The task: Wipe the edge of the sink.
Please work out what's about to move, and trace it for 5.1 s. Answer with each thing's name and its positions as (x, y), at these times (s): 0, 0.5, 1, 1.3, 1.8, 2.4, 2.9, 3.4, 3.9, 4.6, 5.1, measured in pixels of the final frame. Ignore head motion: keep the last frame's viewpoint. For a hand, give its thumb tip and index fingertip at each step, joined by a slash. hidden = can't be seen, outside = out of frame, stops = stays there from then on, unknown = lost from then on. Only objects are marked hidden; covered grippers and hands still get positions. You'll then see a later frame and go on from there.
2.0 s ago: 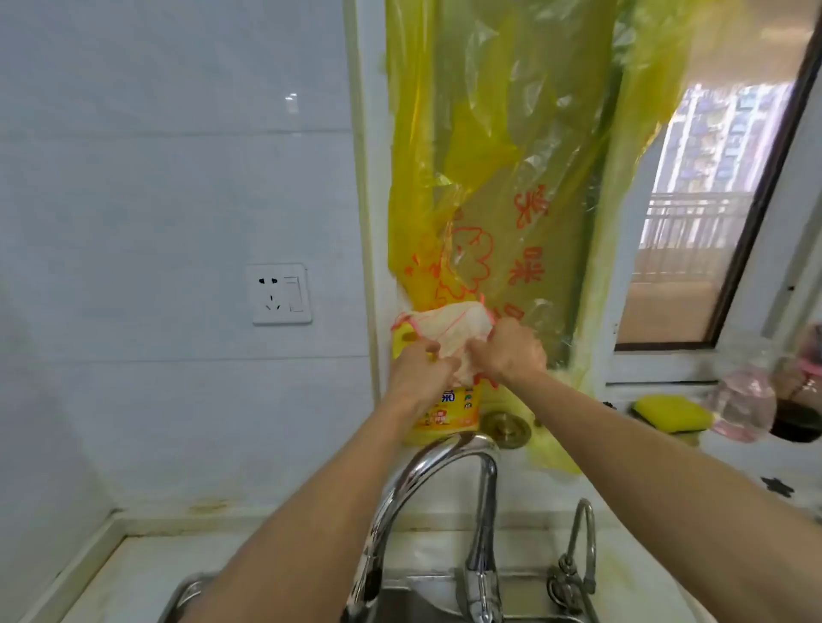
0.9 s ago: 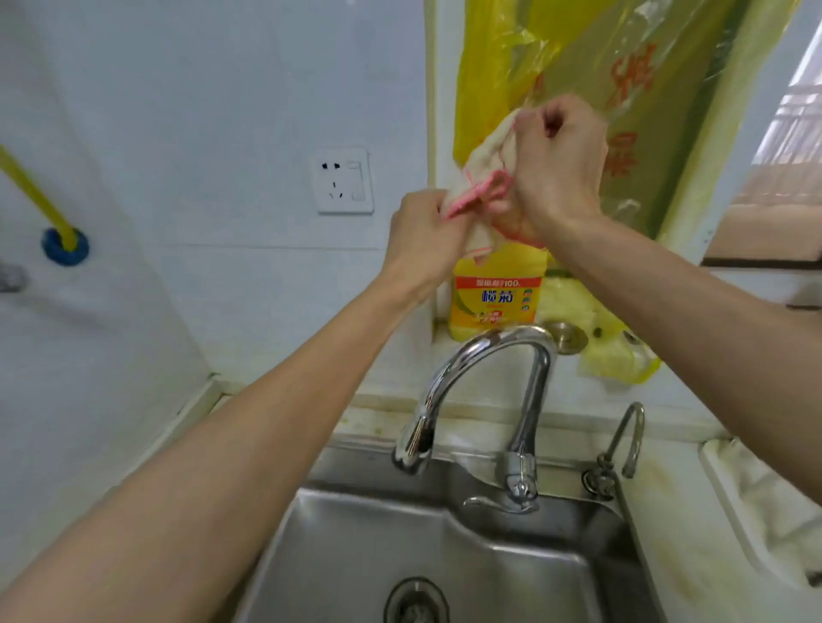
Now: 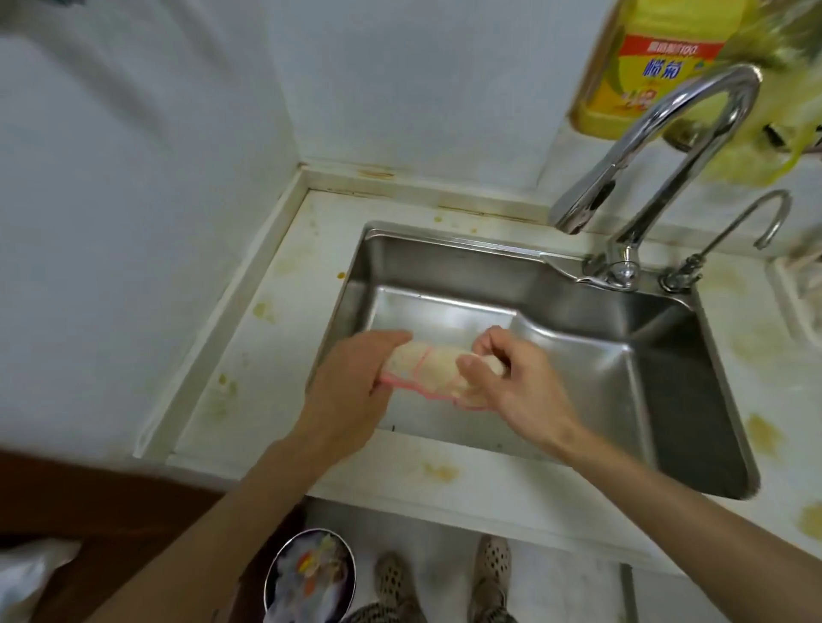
cream rag with pink trim: (434, 372) (420, 476) (350, 452) (333, 440) (301, 430) (264, 358) (259, 349) (293, 288) (330, 241) (336, 212) (387, 216)
left hand: (384, 373)/(406, 337) (400, 503)/(404, 451) (307, 456)/(312, 412) (277, 432)/(270, 395) (237, 470)/(236, 467) (230, 431)/(223, 400) (220, 411)/(229, 423) (262, 358)/(263, 348) (306, 298)/(309, 298) (347, 263)/(314, 256) (348, 263)/(317, 248)
right hand: (461, 356)/(480, 369) (411, 481)/(429, 437) (325, 446)/(339, 405) (294, 443)/(303, 405) (267, 468)/(278, 433) (225, 389)/(224, 363) (227, 392)/(228, 357) (257, 306)/(264, 274) (323, 251)/(320, 233) (303, 212)/(306, 195) (372, 222)/(385, 208)

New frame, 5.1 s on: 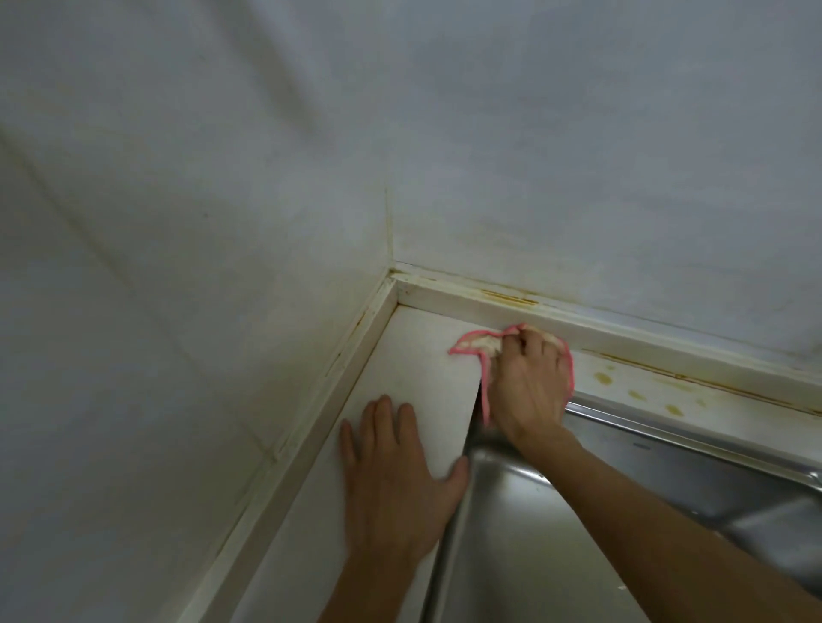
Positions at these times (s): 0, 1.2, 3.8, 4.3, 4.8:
cream rag with pink trim: (516, 360) (525, 322) (791, 449) outside (784, 449)
left hand: (462, 458)/(406, 413) (447, 444)/(415, 411) (707, 448)/(627, 366) (709, 445)/(627, 366) (726, 444)/(637, 380)
right hand: (492, 367)/(511, 344) (525, 321)/(522, 300) (762, 409)/(748, 390) outside (797, 449)/(770, 436)

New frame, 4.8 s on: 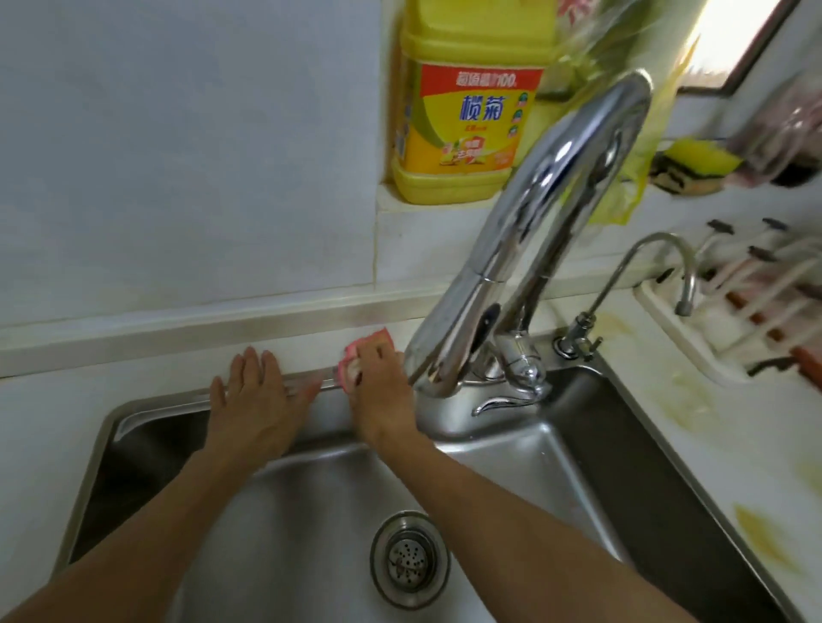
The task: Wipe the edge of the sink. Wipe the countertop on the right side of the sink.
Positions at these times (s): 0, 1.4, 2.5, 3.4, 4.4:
cream rag with pink trim: (365, 360) outside (773, 533) outside (658, 382)
left hand: (315, 379)/(266, 352) outside (714, 560)/(732, 586) (719, 513)/(715, 505) (652, 413)/(672, 427)
right hand: (364, 358)/(361, 353) outside (722, 583)/(770, 525) outside (639, 403)/(643, 378)

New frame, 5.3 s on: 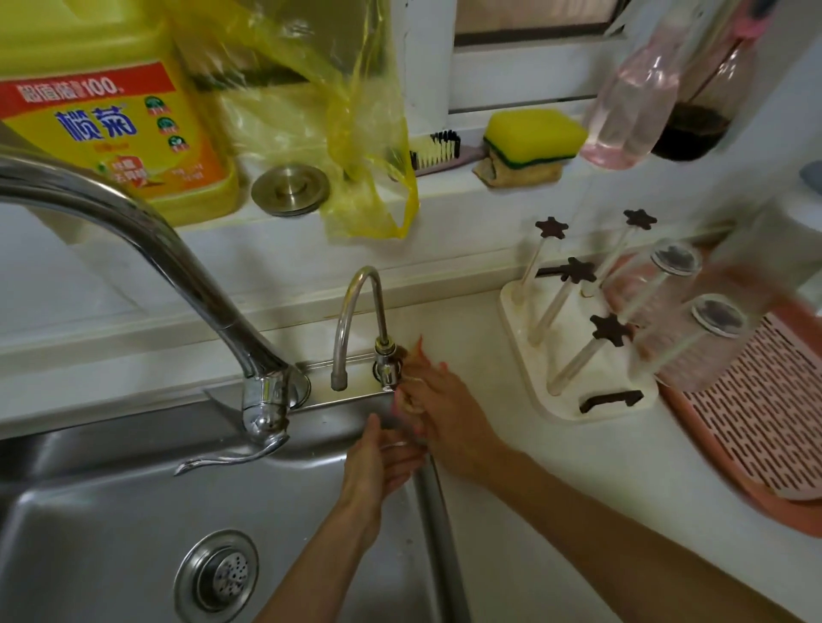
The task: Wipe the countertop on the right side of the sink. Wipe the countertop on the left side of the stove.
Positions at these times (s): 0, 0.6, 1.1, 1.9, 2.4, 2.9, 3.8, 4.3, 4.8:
cream rag with pink trim: (414, 392) (456, 341) hidden hidden (610, 476) (705, 507) outside outside outside
left hand: (375, 417)/(412, 437) (394, 373)/(386, 377) (397, 367)/(391, 377) (399, 378)/(393, 375) (498, 489)/(486, 453) (564, 477)/(550, 431) (774, 586)/(746, 519) outside outside
right hand: (407, 408)/(397, 396) (442, 368)/(437, 345) unknown

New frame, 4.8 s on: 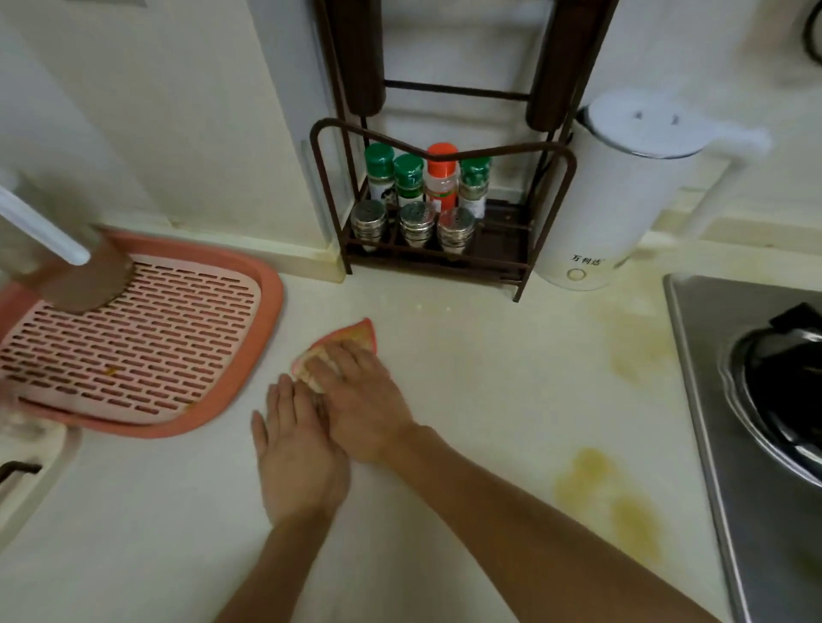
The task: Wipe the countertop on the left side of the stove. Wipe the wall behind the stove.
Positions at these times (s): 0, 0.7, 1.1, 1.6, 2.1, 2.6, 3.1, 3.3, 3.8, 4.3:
cream rag with pink trim: (334, 355) (648, 506) (531, 406) (628, 299) (574, 381) (534, 361) (633, 548) (692, 548) outside (695, 378)
left hand: (323, 416)/(299, 384) (498, 442)/(461, 406) (482, 430)/(461, 402) (494, 386)/(470, 360) (488, 382)/(469, 359) (480, 378)/(468, 353) (551, 534)/(522, 481) (570, 563)/(535, 495) (675, 507)/(627, 454) (635, 348)/(600, 329)
right hand: (321, 397)/(315, 362) (611, 538)/(617, 506) (504, 445)/(502, 413) (597, 326)/(608, 309) (564, 427)/(558, 381) (525, 408)/(524, 367) (640, 616)/(616, 553) outside/(699, 547) outside (692, 433)/(669, 391)

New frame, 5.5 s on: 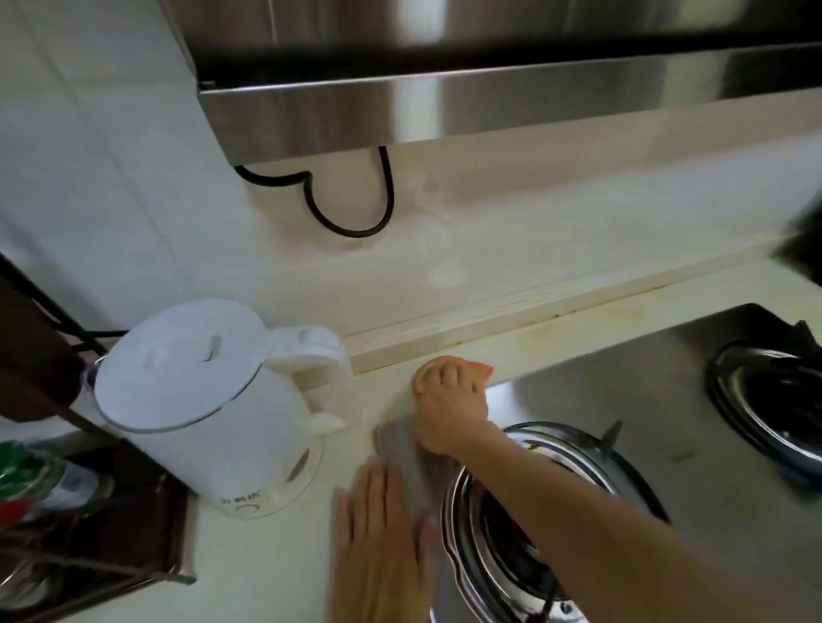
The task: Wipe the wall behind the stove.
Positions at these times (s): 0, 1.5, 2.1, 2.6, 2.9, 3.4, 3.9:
cream rag with pink trim: (450, 375) (437, 380) (612, 313) (585, 322) (532, 335) (635, 295) (585, 339)
left hand: (418, 509)/(387, 491) (417, 509)/(394, 479) (418, 502)/(389, 472) (484, 438)/(457, 443) (537, 418)/(525, 424) (516, 420)/(508, 434) (652, 416)/(599, 414)
right hand: (424, 404)/(434, 369) (424, 400)/(439, 359) (587, 322)/(626, 303) (570, 337)/(588, 313) (555, 349)/(533, 318) (650, 300)/(657, 288) (610, 344)/(578, 336)

